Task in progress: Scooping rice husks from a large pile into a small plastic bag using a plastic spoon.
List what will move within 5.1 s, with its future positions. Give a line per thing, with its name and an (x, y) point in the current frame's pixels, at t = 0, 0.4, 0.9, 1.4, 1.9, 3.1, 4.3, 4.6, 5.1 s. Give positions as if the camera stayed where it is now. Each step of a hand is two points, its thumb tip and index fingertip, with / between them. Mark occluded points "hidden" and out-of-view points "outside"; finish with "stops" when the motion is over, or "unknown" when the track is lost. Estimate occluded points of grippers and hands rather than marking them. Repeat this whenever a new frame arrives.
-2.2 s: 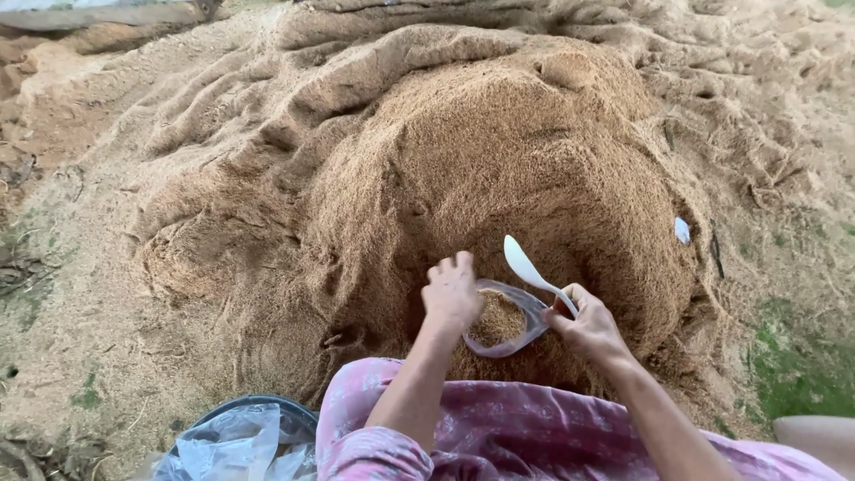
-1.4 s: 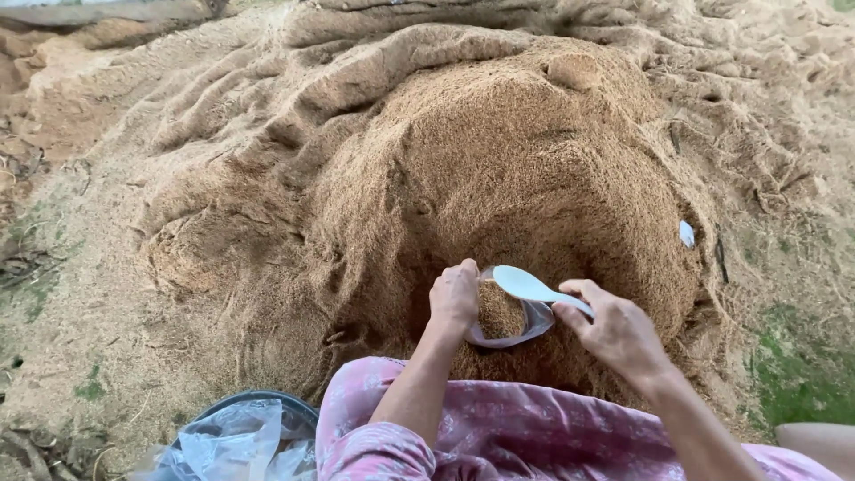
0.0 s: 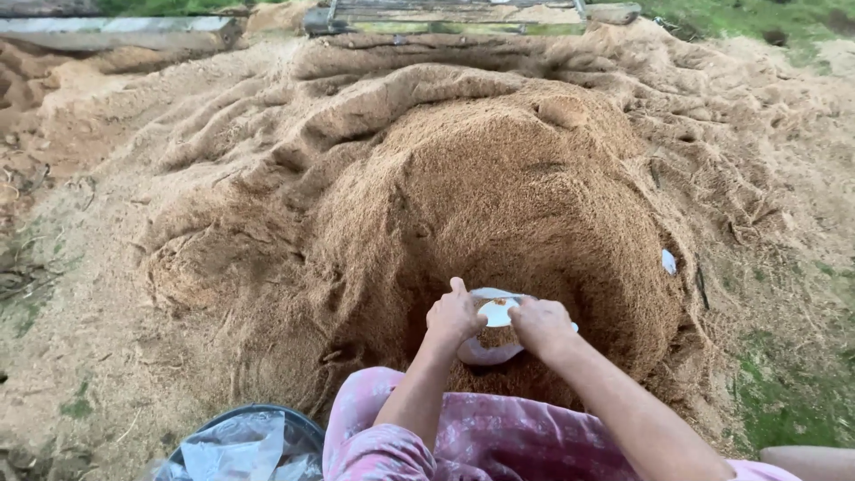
white plastic spoon: (505, 313) (492, 333) (524, 307) (616, 346) (566, 329) (539, 282) (574, 336) (550, 311) (563, 298)
small clear plastic bag of rice husks: (492, 333) (493, 324) (502, 329) (502, 315) (501, 315) (493, 319) (499, 311) (497, 311) (492, 315)
left hand: (482, 314)/(463, 297) (473, 313)/(470, 292) (476, 319)/(492, 300) (470, 318)/(480, 304) (470, 324)/(479, 292) (469, 303)/(474, 290) (467, 311)/(480, 295) (467, 309)/(479, 292) (477, 286)/(474, 291)
right hand: (524, 322)/(521, 324) (516, 334)/(505, 334) (558, 320)/(537, 319) (630, 363)/(623, 355) (568, 339)/(570, 333) (557, 303)/(547, 283) (578, 354)/(581, 342) (550, 322)/(555, 314) (570, 311)/(566, 299)

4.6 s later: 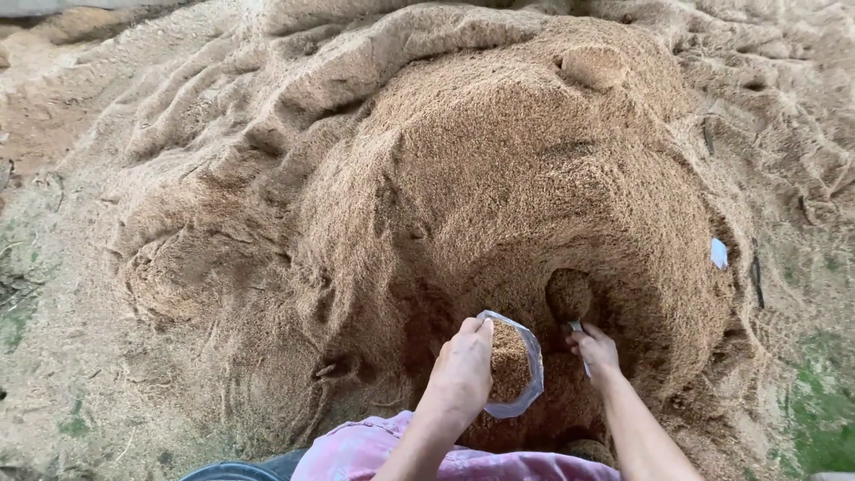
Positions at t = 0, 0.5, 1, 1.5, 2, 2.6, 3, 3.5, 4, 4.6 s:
white plastic spoon: (576, 322) (593, 328) (568, 353) (522, 372) (510, 379) (514, 376) (501, 349) (497, 350) (492, 369) (499, 374)
small clear plastic bag of rice husks: (510, 363) (504, 365) (507, 372) (501, 377) (500, 377) (502, 364) (502, 375) (498, 374) (496, 361) (492, 364)
left hand: (473, 361)/(488, 337) (486, 331)/(482, 330) (480, 351)/(481, 328) (483, 340)/(477, 335) (489, 340)/(481, 332) (463, 340)/(462, 335) (477, 342)/(474, 347) (475, 344)/(456, 346) (469, 362)/(464, 363) (461, 367)/(458, 366)
right hand: (575, 337)/(582, 324) (602, 349)/(597, 327) (596, 386)/(578, 357) (577, 395)/(557, 385) (546, 388)/(541, 385) (545, 390)/(540, 386) (522, 360)/(515, 359) (514, 365)/(512, 367) (511, 365)/(509, 373) (520, 367)/(499, 359)

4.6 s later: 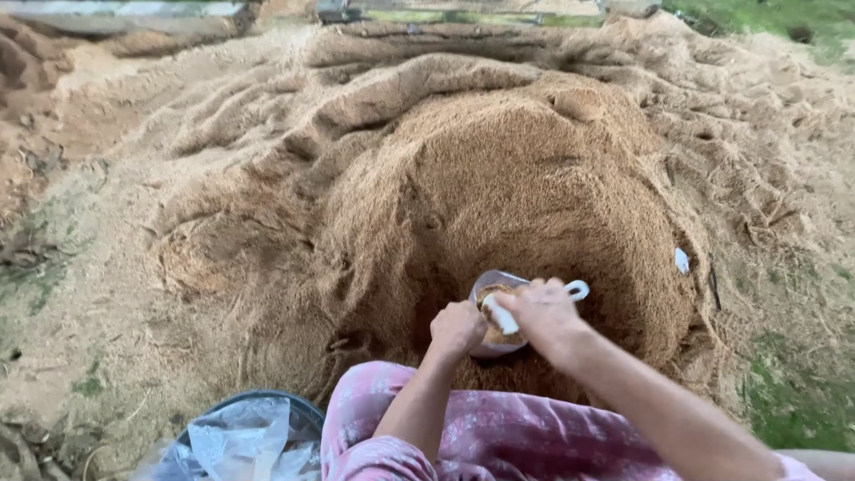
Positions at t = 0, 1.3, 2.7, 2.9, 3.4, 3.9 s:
white plastic spoon: (506, 315) (516, 289) (546, 285) (532, 303) (528, 306) (623, 277)
small clear plastic bag of rice husks: (498, 318) (506, 321) (509, 317) (513, 319) (514, 317) (520, 310)
left hand: (473, 317)/(468, 322) (474, 310)/(474, 294) (476, 305)/(473, 292) (480, 305)/(479, 291) (489, 315)/(494, 313) (482, 309)/(491, 306)
right hand: (524, 308)/(507, 304) (531, 309)/(531, 296) (561, 305)/(558, 287) (551, 310)/(552, 310) (554, 318)/(548, 319) (636, 300)/(624, 267)

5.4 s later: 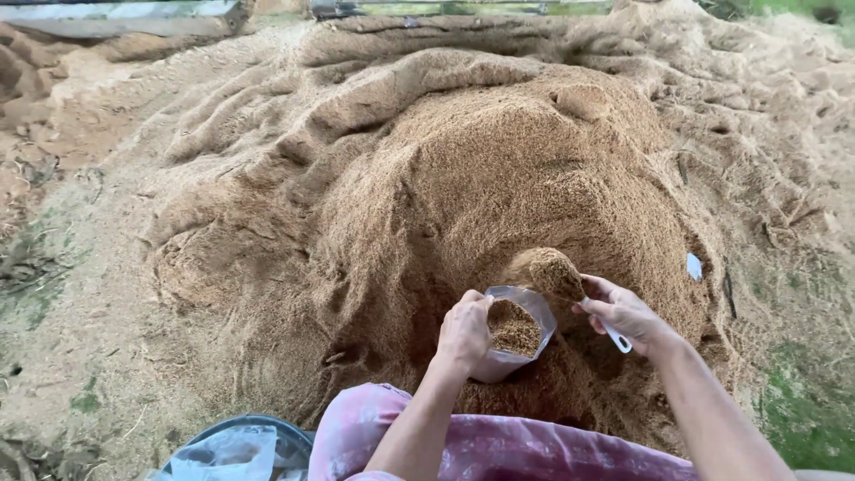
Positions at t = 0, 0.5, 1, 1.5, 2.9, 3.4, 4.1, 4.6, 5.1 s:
white plastic spoon: (586, 302) (533, 298) (601, 328) (571, 328) (530, 300) (524, 333) (523, 318) (518, 314) (501, 339)
small clear plastic bag of rice husks: (512, 333) (510, 336) (520, 329) (525, 322) (510, 339) (510, 342) stops
left hand: (486, 314)/(494, 303) (483, 304)/(488, 302) (484, 306)/(495, 309) (483, 320)/(499, 302) (486, 311)/(494, 299) (479, 320)/(488, 292) (479, 324)/(494, 299) (482, 318)/(495, 296) (475, 328)/(492, 298)
right hand: (585, 307)/(579, 280) (564, 324)/(547, 313) (612, 341)/(612, 319) (570, 341)/(580, 329) (573, 327)/(542, 305) (567, 347)/(540, 329) (560, 340)/(536, 329) (544, 331)/(524, 327) (522, 349)/(509, 351)

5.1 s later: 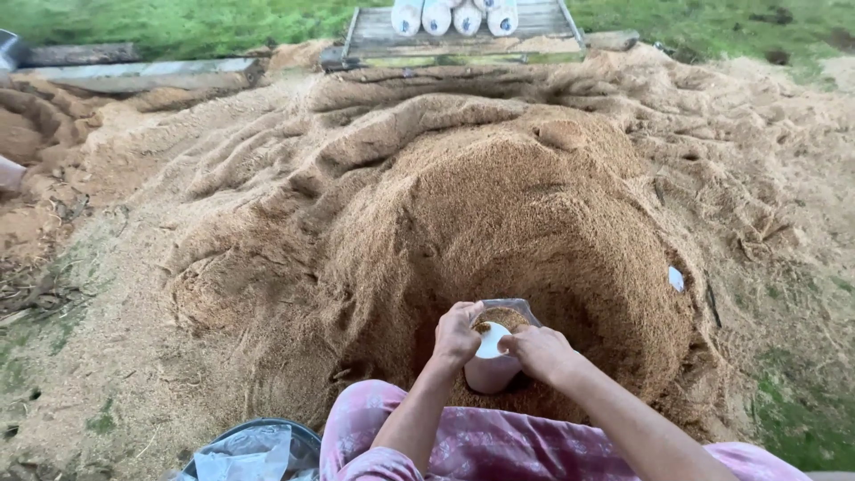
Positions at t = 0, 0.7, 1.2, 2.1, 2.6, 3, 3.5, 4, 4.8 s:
white plastic spoon: (496, 341) (517, 287) (529, 321) (530, 301) (527, 311) (506, 349) (503, 348) (510, 334) (524, 319)
left hand: (471, 332)/(486, 304) (470, 336)/(481, 307) (473, 324)/(472, 325) (474, 321)/(468, 303) (478, 352)/(469, 362) (470, 355)/(469, 368) (472, 354)/(475, 370) (473, 348)/(469, 362) (474, 348)/(465, 354)
right hand: (515, 349)/(504, 351) (521, 311)/(529, 302) (542, 353)/(545, 353) (531, 333)/(539, 333) (542, 322)/(545, 331) (522, 349)/(530, 352) (517, 351)/(526, 352) (532, 338)/(536, 334) (548, 332)/(550, 329)

